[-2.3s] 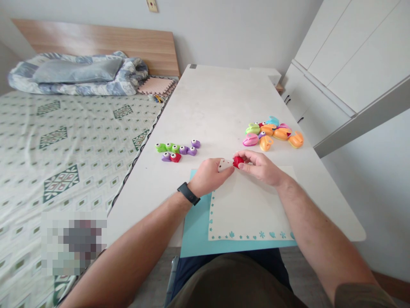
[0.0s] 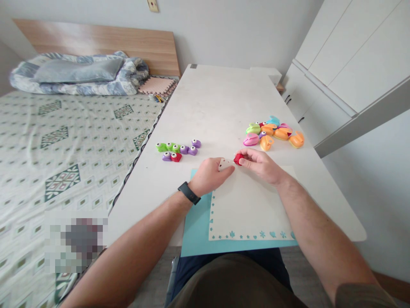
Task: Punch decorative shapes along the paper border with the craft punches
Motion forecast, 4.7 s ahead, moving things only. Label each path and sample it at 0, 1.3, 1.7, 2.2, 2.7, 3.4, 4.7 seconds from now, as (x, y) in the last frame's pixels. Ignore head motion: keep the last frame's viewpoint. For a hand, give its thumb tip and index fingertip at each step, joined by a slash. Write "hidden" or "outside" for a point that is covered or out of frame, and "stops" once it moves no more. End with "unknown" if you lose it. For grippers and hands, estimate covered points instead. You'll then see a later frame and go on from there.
right hand: (240, 160)/(236, 159) (242, 164)/(236, 160) (240, 164)/(234, 159) (241, 163)/(235, 157) (242, 161)/(236, 156) (242, 162)/(237, 159) (242, 171)/(235, 161)

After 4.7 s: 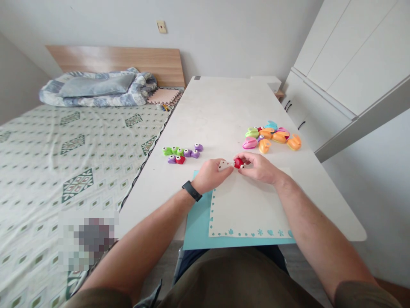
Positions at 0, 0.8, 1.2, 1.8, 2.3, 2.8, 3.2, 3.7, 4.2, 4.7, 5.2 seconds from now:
small red craft punch: (239, 163) (237, 161) (238, 160) (241, 157) (244, 156) (249, 158) (250, 160) (249, 161) (249, 161) (248, 161) (250, 157)
right hand: (239, 171)/(234, 162) (238, 167)/(233, 161) (238, 165)/(234, 162) (240, 160)/(237, 157) (244, 157)/(242, 157) (240, 161)/(238, 161) (239, 163)/(239, 166) (238, 165)/(239, 167) (238, 165)/(239, 168) (238, 164)/(239, 167) (242, 158)/(240, 158)

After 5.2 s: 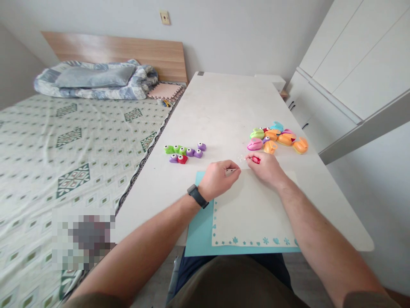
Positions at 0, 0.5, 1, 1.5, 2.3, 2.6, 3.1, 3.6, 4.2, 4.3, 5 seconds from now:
small red craft punch: (256, 160) (263, 153) (219, 153) (205, 156) (188, 161) stops
small purple craft punch: (266, 139) (266, 139) (266, 139) (266, 139) (266, 139) (266, 139) (266, 139) (265, 140) (246, 157) (247, 158) (249, 158)
right hand: (248, 160)/(246, 160) (256, 151)/(252, 154) (214, 161)/(206, 148) (182, 165)/(183, 161) (210, 142)/(212, 140) (265, 132)/(267, 132) (270, 138)/(269, 138) (269, 135)/(270, 136) (247, 155)/(252, 156) (251, 155)/(254, 155) (249, 166)/(248, 154)

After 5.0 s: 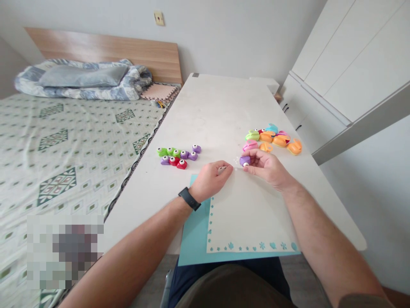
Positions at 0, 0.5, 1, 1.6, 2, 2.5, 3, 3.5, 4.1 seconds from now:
small purple craft punch: (245, 161) (244, 165) (245, 164) (245, 166) (242, 169) stops
right hand: (244, 169)/(243, 156) (245, 170)/(239, 158) (246, 170)/(238, 157) (246, 171)/(238, 158) (244, 175)/(236, 162) (243, 175)/(236, 164) (243, 176)/(236, 164) (242, 177)/(236, 168) (242, 177)/(237, 171)

